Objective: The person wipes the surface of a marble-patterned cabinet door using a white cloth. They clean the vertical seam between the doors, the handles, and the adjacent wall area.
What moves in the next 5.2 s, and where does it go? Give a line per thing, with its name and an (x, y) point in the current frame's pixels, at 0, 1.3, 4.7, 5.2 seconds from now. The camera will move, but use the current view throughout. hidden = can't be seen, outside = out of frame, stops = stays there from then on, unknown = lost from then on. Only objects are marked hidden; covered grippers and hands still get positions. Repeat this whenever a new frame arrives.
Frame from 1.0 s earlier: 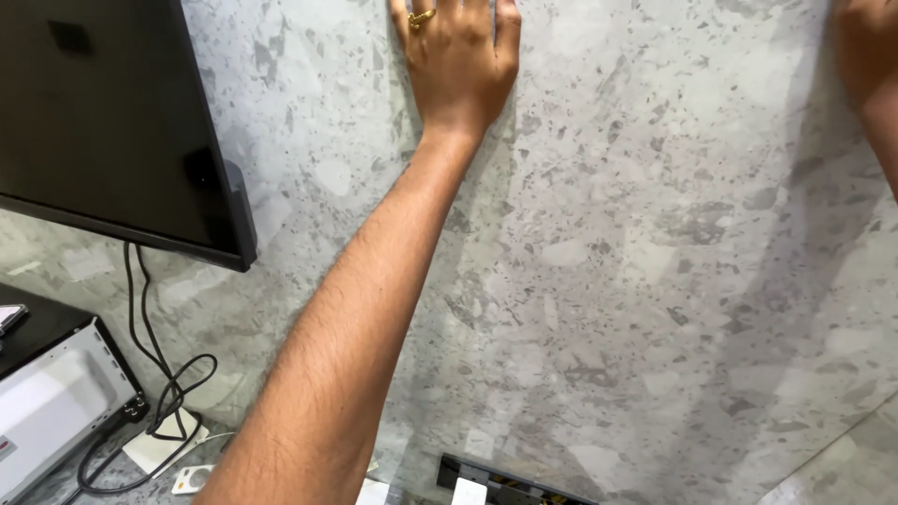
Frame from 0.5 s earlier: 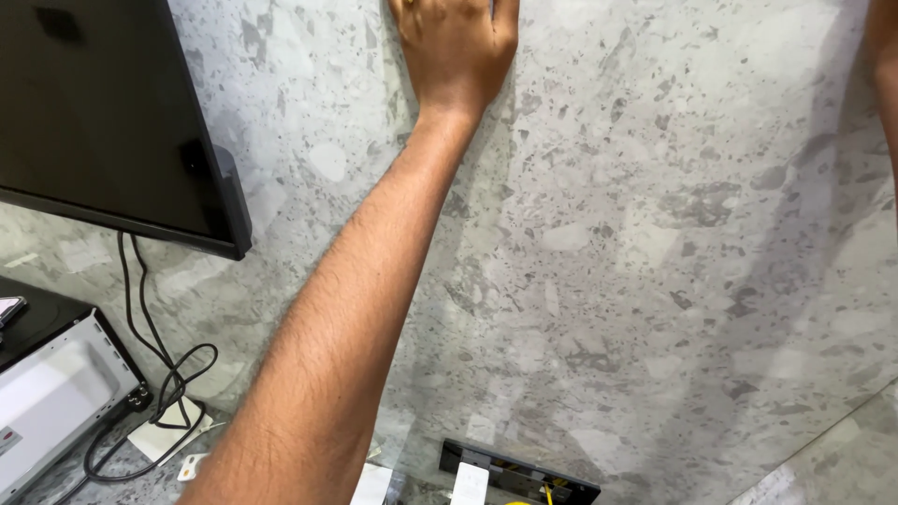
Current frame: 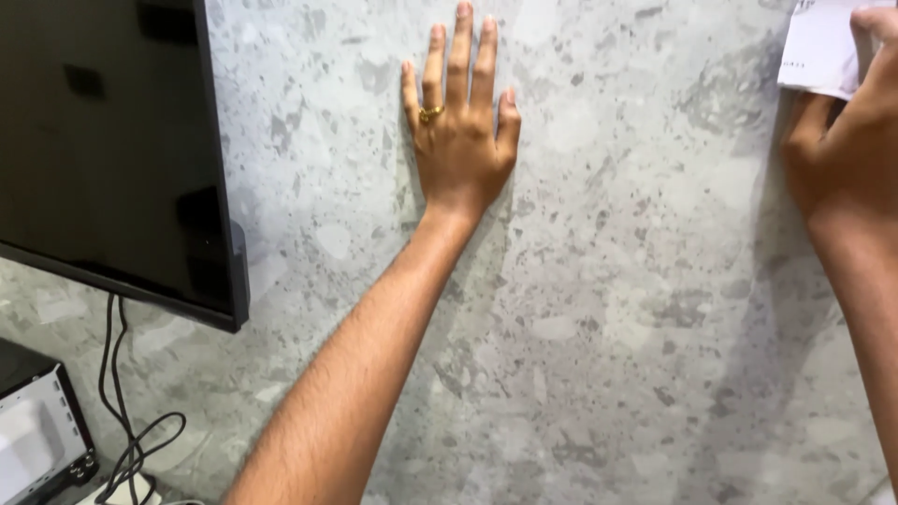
folded white cloth: (831, 45) (862, 37) hidden hidden

